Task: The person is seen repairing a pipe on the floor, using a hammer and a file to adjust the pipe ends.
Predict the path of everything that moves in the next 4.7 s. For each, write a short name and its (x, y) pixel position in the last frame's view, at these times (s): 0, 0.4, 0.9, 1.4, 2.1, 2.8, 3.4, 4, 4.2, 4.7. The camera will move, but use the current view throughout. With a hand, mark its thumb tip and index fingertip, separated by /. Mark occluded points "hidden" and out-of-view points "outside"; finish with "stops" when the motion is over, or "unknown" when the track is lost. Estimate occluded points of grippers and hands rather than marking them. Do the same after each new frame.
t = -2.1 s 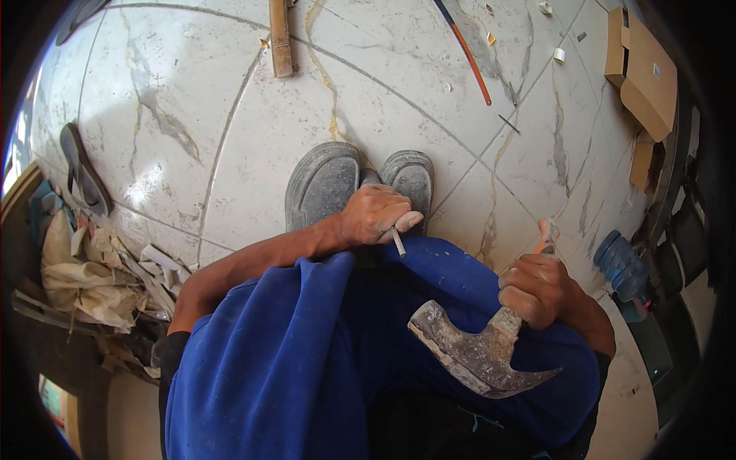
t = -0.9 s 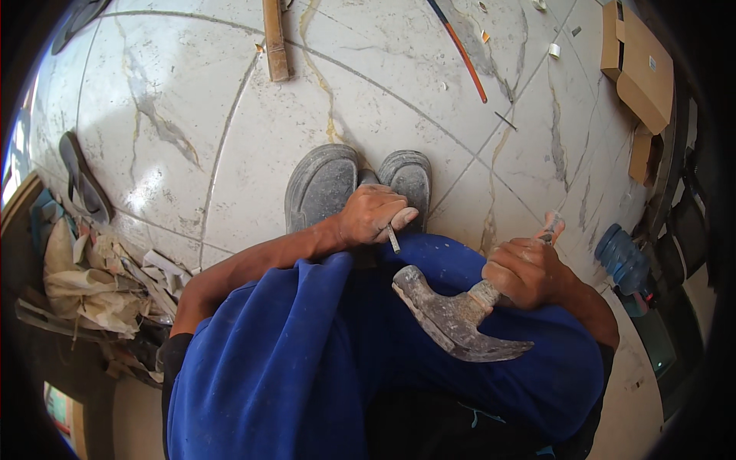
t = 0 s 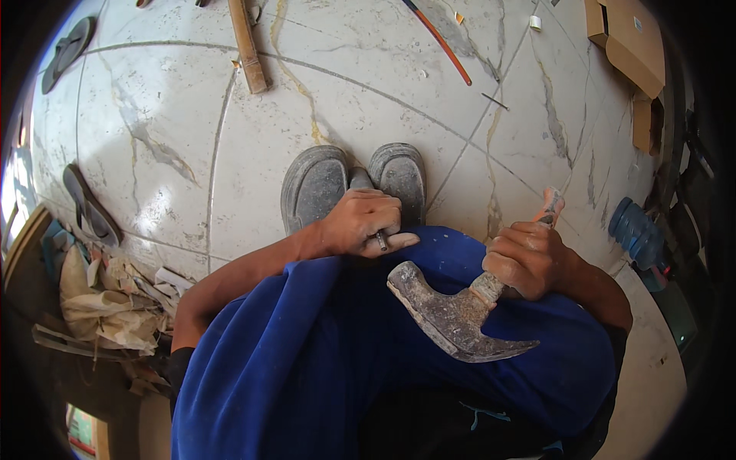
claw hammer with orange handle: (485, 293) (471, 285) (466, 284) (481, 178) stops
long thick steel nail: (382, 240) (385, 238) (384, 242) (375, 227) (377, 220) (371, 220) (467, 142) (450, 129) (451, 119) (451, 119)
grey pipe fitting: (361, 181) (361, 180) (362, 178) (365, 197) (365, 196) (364, 198) (361, 196) (353, 192) (344, 192) (356, 186)
left hand: (408, 236)/(387, 219) (409, 211)/(384, 223) (407, 214)/(383, 225) (374, 211)/(377, 167) (364, 201)/(372, 174) (363, 201)/(370, 179) (364, 200)/(369, 173) (353, 197)/(363, 168) (345, 195)/(352, 167) (352, 191)/(358, 160)
right hand: (487, 269)/(487, 256) (475, 268)/(482, 255) (471, 261)/(478, 251) (474, 185)/(487, 173) (395, 224)/(398, 200) (378, 233)/(375, 223) (465, 147)/(457, 148) (456, 119)/(454, 121) (475, 104)/(486, 96) (492, 111)/(496, 104)

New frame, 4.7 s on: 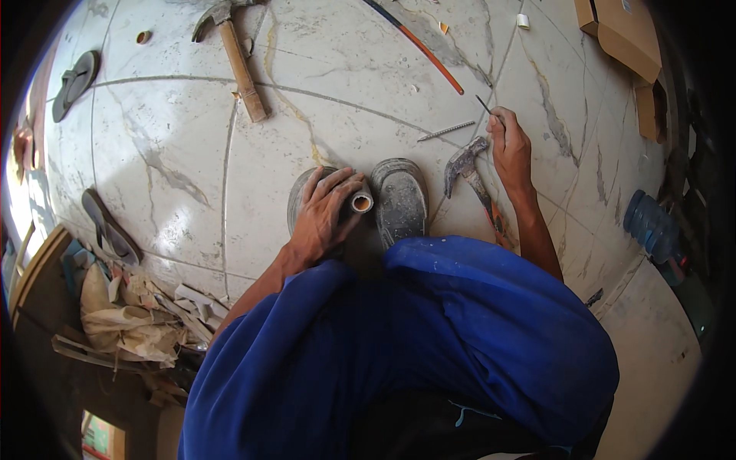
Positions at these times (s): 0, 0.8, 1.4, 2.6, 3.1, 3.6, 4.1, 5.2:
claw hammer with orange handle: (478, 186) (478, 186) (478, 186) (478, 186) (478, 186) (478, 186) (478, 186) (507, 251)
small thin nail: (485, 107) (374, 206) (376, 204) hidden hidden hidden hidden (379, 213)
left hand: (357, 207)/(360, 177) (365, 211)/(367, 183) (379, 216)/(379, 181) (377, 217)/(375, 171) (392, 206)/(389, 178) (390, 206)/(390, 163) (384, 198)/(381, 184) (380, 176)/(376, 183)
right hand: (488, 119)/(492, 111) (390, 220)/(387, 208) (392, 218)/(381, 204) (386, 219)/(379, 210) (384, 215)/(378, 211) (385, 213)/(381, 208) (380, 214)/(379, 207) (487, 254)/(493, 234)

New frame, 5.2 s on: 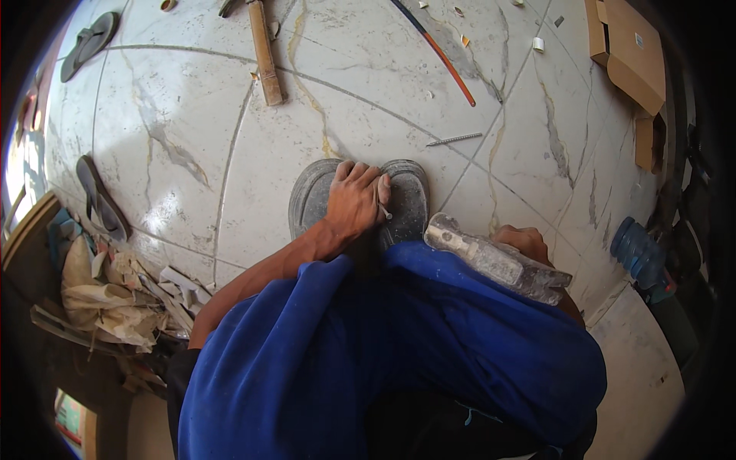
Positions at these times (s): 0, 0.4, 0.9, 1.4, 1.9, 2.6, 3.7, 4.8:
claw hammer with orange handle: (504, 259) (472, 268) (448, 249) (471, 283) (451, 257) (468, 277) (477, 255) (482, 289)
left hand: (385, 175)/(380, 182) (385, 178)/(381, 184) (385, 178)/(381, 183) (383, 178)/(380, 183) (385, 179)/(381, 185) (384, 178)/(379, 185) (404, 225)/(395, 184) (399, 183)/(385, 196)
right hand: (485, 260)/(492, 241) (461, 269)/(473, 238) (455, 257)/(466, 233) (462, 259)/(471, 240) (460, 250)/(468, 233) (464, 250)/(470, 237) (469, 255)/(483, 229) (462, 270)/(475, 242)

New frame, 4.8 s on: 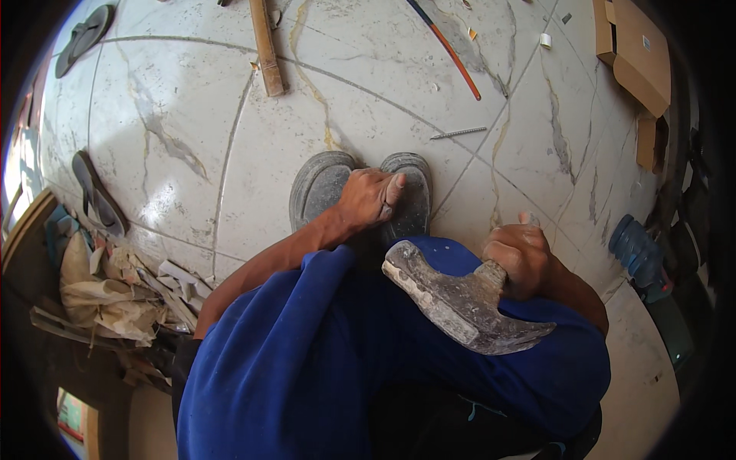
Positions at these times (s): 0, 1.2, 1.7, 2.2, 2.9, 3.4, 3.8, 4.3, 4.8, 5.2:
claw hammer with orange handle: (485, 285) (455, 249) (460, 256) (465, 265) (490, 227) (501, 202) (480, 226) (464, 227) (478, 235) (449, 223)
small thin nail: (383, 209) hidden hidden (385, 211) (384, 205) (384, 182) hidden hidden hidden hidden
left hand: (403, 177)/(389, 189) (404, 179)/(392, 191) (403, 179)/(389, 193) (403, 176)/(389, 189) (406, 202)/(397, 178) (383, 194)/(379, 170) (377, 195)/(377, 170) (379, 201)/(380, 178) (380, 199)/(381, 175) (379, 195)/(383, 177)
right hand: (466, 266)/(480, 239) (474, 247)/(478, 235) (470, 243)/(476, 229) (471, 251)/(477, 238) (475, 235)/(487, 216) (481, 213)/(486, 201) (467, 240)/(474, 211) (463, 240)/(471, 214) (470, 238)/(475, 218) (467, 238)/(467, 212)

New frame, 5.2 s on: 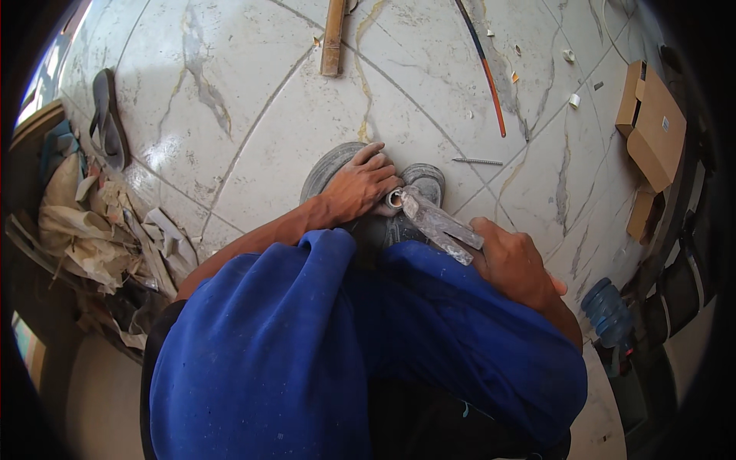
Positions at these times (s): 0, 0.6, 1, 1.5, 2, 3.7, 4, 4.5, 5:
claw hammer with orange handle: (458, 236) (482, 233) (476, 237) (496, 208) (476, 213) (451, 254) (453, 252) (463, 266) (500, 210)
small thin nail: hidden hidden hidden (388, 177) (395, 181) (393, 196) (395, 199) stops
left hand: (390, 198)/(398, 182) (391, 207)/(395, 185) (393, 206)/(395, 186) (397, 197)/(402, 165) (397, 196)/(397, 175) (390, 195)/(398, 177) (394, 197)/(399, 177) (394, 200)/(400, 177) (395, 201)/(399, 167)
right hand: (471, 253)/(477, 229) (476, 250)/(491, 228) (475, 250)/(488, 228) (480, 222)/(491, 199) (466, 229)/(475, 204) (463, 253)/(474, 238) (466, 248)/(474, 236) (465, 255)/(480, 241) (486, 214)/(488, 211)

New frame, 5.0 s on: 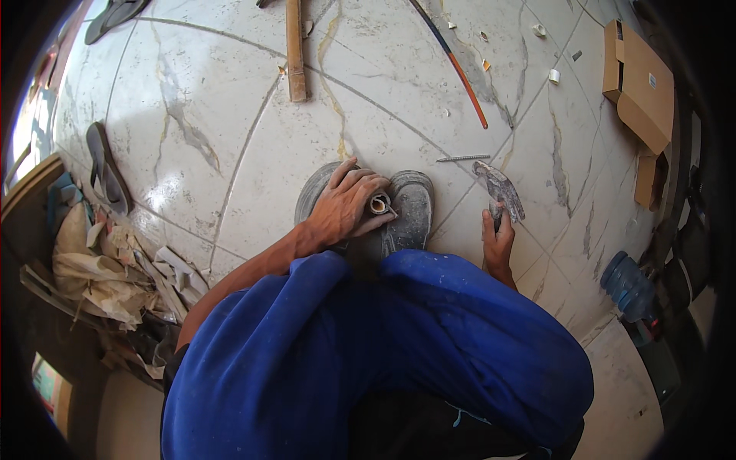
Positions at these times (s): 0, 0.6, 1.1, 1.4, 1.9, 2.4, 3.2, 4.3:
claw hammer with orange handle: (498, 205) (503, 219) (506, 216) (506, 213) (505, 214) (506, 213) (506, 213) (497, 218)
small thin nail: (391, 210) (391, 212) (391, 212) (369, 187) (333, 147) (336, 154) stops
white broken pipe piece: hidden hidden (319, 158) (301, 145) stops
left hand: (387, 213)/(385, 178) (366, 206)/(382, 195) (327, 167)/(331, 147) (378, 226)/(399, 210) (337, 150)/(335, 139) (373, 207)/(396, 175) (386, 207)/(386, 170) (367, 218)/(383, 195)
right hand: (484, 211)/(486, 208) (503, 211)/(495, 222) (502, 207)/(501, 220) (503, 204)/(503, 217) stops

